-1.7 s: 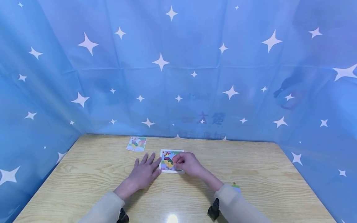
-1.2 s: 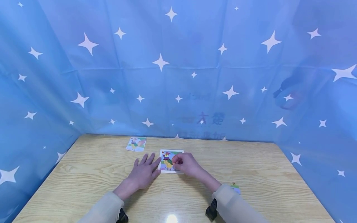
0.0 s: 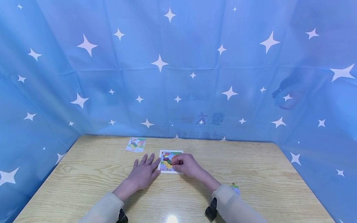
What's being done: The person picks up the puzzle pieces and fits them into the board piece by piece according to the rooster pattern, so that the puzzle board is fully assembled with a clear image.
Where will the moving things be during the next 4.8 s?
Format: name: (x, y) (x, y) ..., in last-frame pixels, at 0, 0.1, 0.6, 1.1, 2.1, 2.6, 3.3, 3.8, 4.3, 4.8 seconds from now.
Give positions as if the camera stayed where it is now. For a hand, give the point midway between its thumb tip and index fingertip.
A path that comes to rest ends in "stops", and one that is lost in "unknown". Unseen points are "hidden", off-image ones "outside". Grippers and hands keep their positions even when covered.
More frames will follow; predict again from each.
green and lavender corner puzzle piece: (235, 188) (235, 188) (235, 188) (235, 188) (235, 188) (235, 188) (236, 188) (234, 188) (219, 177) (190, 168)
right hand: (176, 167) (175, 166) (175, 167) (175, 167) (219, 176) (237, 186) (238, 187) (237, 186) (223, 172) (195, 164)

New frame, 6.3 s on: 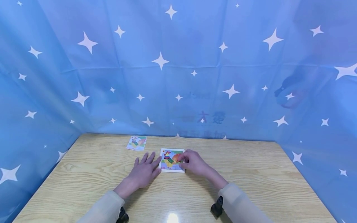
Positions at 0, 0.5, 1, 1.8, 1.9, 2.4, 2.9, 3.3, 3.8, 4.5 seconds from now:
right hand: (183, 164) (183, 164) (183, 165) (184, 165) (185, 165) (203, 159) (213, 143) (206, 141) (207, 142) unknown

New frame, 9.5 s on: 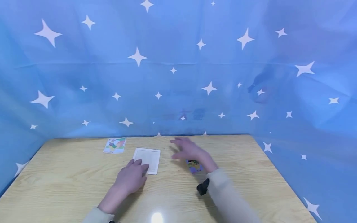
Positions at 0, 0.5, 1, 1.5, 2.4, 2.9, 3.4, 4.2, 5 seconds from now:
rooster head puzzle piece: hidden (186, 157) (169, 155) (173, 152) (170, 151) stops
light blue puzzle piece: hidden hidden hidden (194, 156) (182, 151) stops
dark striped rooster chest puzzle piece: hidden (190, 164) (190, 164) (190, 164) (190, 164) (190, 164) (187, 164) (171, 162) (173, 163)
right hand: (174, 151) (192, 158) (177, 154) (197, 157) (202, 154) (202, 153) (190, 164) (175, 162) (204, 167)

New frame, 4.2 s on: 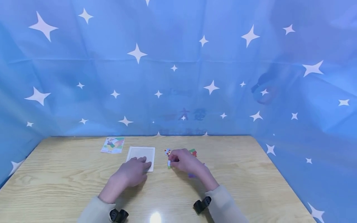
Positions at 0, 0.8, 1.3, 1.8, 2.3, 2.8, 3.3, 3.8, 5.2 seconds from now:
yellow and lavender puzzle piece: (201, 172) (201, 172) (201, 172) (201, 172) (201, 172) (201, 172) (201, 172) (201, 172) (188, 174)
green, yellow and blue center puzzle piece: hidden (199, 170) (182, 157) (183, 162) stops
red-orange rooster tail puzzle piece: (203, 167) (203, 167) (203, 167) (185, 177) (183, 181) (187, 184) (195, 164) (198, 161) hidden
lavender corner puzzle piece: (191, 175) (191, 175) (191, 175) (191, 175) (191, 175) (191, 175) (191, 175) (191, 175) (172, 176)
left hand: (153, 171) (199, 189) (180, 165) (185, 187) (173, 184) (169, 179) (168, 178) (170, 182) (174, 176)
right hand: (175, 163) (204, 169) (187, 156) (190, 159) (192, 185) (194, 184) (200, 167) (205, 158) (191, 172)

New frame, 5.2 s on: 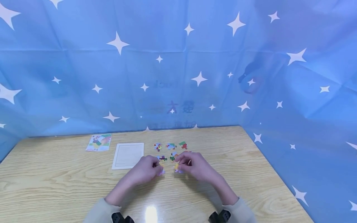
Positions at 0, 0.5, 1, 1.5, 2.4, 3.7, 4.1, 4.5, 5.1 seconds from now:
rooster head puzzle piece: (158, 147) (158, 147) (158, 147) (158, 147) (158, 147) (155, 152) (152, 153) (155, 151) (154, 151)
dark striped rooster chest puzzle piece: (162, 159) (162, 159) (162, 159) (162, 159) (162, 159) (162, 163) (159, 164) stops
lavender corner puzzle piece: (162, 172) (161, 178) (161, 175) (161, 175) (161, 175) (161, 175) (157, 177) (159, 171) (159, 178)
left hand: (163, 172) (166, 176) (165, 175) (166, 175) (139, 166) (131, 171) stops
right hand: (181, 166) (202, 174) (188, 164) (187, 167) (189, 170) (164, 159) (159, 165) (162, 162) (165, 177)

